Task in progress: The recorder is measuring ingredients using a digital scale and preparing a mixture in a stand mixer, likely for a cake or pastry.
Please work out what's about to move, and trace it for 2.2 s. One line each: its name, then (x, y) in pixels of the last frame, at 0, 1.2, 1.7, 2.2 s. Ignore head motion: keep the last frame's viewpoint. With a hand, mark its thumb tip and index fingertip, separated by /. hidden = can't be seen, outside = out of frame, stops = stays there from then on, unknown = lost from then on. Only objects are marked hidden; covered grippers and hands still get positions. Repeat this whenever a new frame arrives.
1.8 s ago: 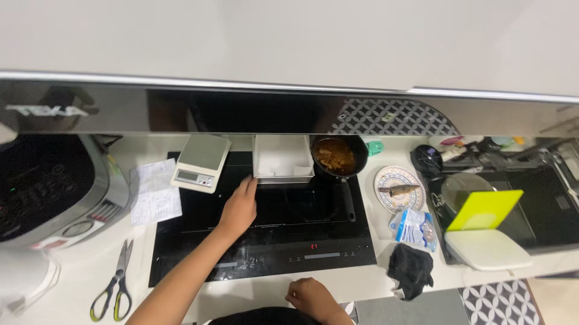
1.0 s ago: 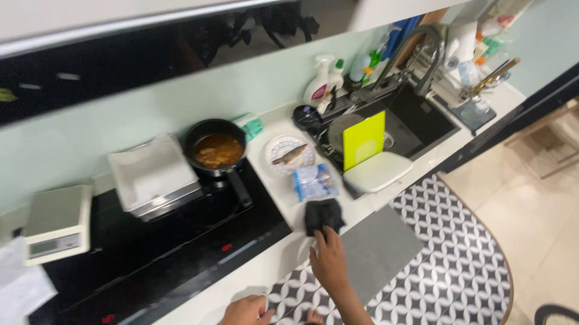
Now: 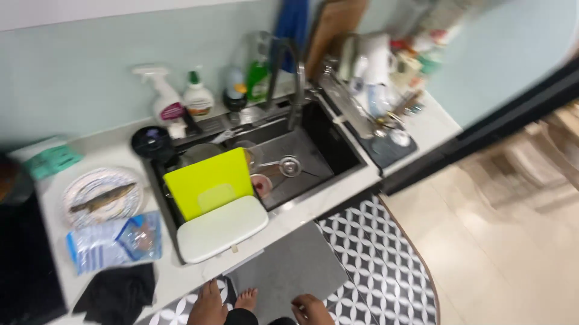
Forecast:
wide white cabinet door: (90, 9) outside outside outside
right hand: (294, 307)/(294, 302) outside outside outside

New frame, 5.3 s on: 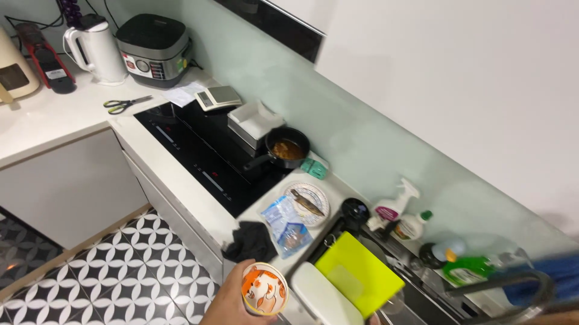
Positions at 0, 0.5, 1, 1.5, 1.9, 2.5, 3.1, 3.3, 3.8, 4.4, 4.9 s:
white digital kitchen scale: (219, 97) (219, 97) (219, 97) (241, 117) (213, 113) (187, 125) (186, 130) (187, 135) (161, 90) stops
small bowl with orange cartoon print: (263, 290) (191, 253) (160, 207) (112, 172) (98, 118) (125, 95) (126, 91) (130, 95) (145, 101) (172, 91) (179, 99)
left hand: (275, 318)/(254, 258) (187, 255)/(181, 233) (158, 210)/(151, 197) (114, 175)/(100, 165) (102, 125)/(98, 110) (120, 104)/(130, 89) (122, 99)/(130, 84) (125, 105)/(134, 88) (136, 114)/(143, 88) (123, 136)/(122, 123) (123, 137)/(122, 124)

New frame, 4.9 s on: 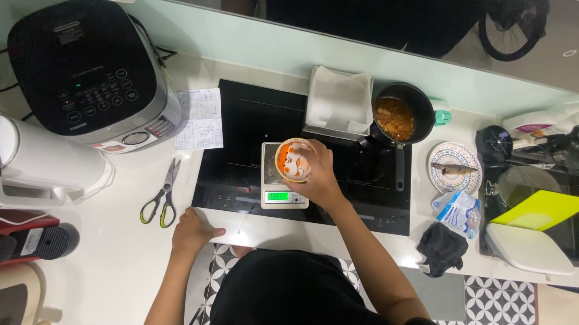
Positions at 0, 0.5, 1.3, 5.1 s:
small bowl with orange cartoon print: (295, 161) (292, 162) (289, 165) (329, 148)
left hand: (226, 234)/(191, 215) (226, 235)/(192, 215) (229, 236)/(194, 217) (505, 292)/(495, 297)
right hand: (285, 183)/(295, 155) (283, 181)/(303, 140) (285, 187)/(309, 149) outside

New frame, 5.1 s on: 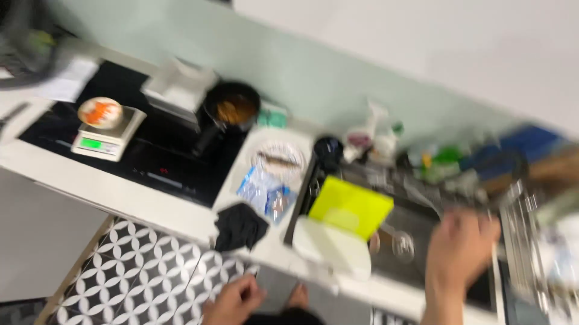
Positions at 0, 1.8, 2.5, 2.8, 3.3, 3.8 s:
left hand: (264, 300)/(251, 304) outside unknown
right hand: (451, 218)/(453, 213) outside unknown

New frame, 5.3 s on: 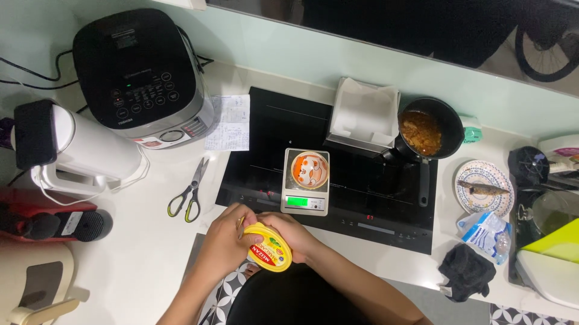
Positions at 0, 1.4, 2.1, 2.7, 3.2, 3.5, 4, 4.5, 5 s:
yellow margarine tub: (268, 248) (295, 234) (292, 243) (312, 216) (336, 185) (330, 188) (322, 207) (323, 206) (320, 197)
yellow oval tub lid: (266, 248) (292, 234) (289, 243) (293, 240) (206, 189) (211, 191) stops
metal spoon: hidden (247, 251) (237, 246) (227, 239) (206, 196) (246, 188) (301, 214) (304, 207) (299, 203)
left hand: (261, 237)/(251, 224) (280, 223)/(272, 219) (283, 235)/(285, 215) (264, 249)/(271, 238) (219, 208)/(203, 203) (229, 213)/(233, 196) (286, 260)/(291, 230) (293, 233)/(296, 219) (290, 201)/(302, 204)
right hand: (262, 218)/(253, 223) (294, 208)/(282, 210) (288, 218)/(278, 215) (308, 197)/(298, 199) (360, 169)/(336, 166) (353, 168)/(323, 163) (339, 179)/(310, 180) (332, 181)/(310, 181) (331, 180)/(310, 171)

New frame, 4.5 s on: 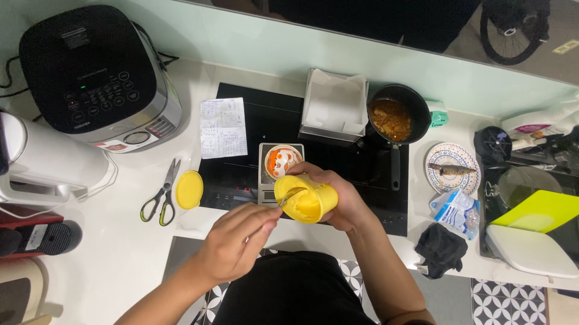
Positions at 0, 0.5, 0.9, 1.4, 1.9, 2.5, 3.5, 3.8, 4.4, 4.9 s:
yellow margarine tub: (305, 199) (302, 189) (315, 174) (323, 169) (322, 187) (341, 159) (334, 166) (322, 178) (306, 187) (310, 187)
metal spoon: (285, 200) (280, 197) (297, 189) (298, 189) (296, 193) (284, 172) (263, 165) (286, 192) (307, 194) (297, 194)
left hand: (274, 228)/(277, 214) (270, 195)/(283, 197) (271, 223)/(275, 207) (283, 230)/(280, 230) (250, 243)/(273, 203) (265, 194)/(275, 187) (240, 191)/(249, 178) (266, 219)/(265, 204) (295, 241)/(301, 212) (286, 225)/(295, 205)
right hand: (313, 172)/(291, 173) (312, 171)/(290, 163) (338, 164)/(310, 151) (345, 160)/(319, 151) (338, 163)/(307, 157) (356, 149)/(334, 143) (363, 158)/(326, 156) (347, 170)/(319, 148) (329, 177)/(307, 157) (323, 169)/(304, 158)

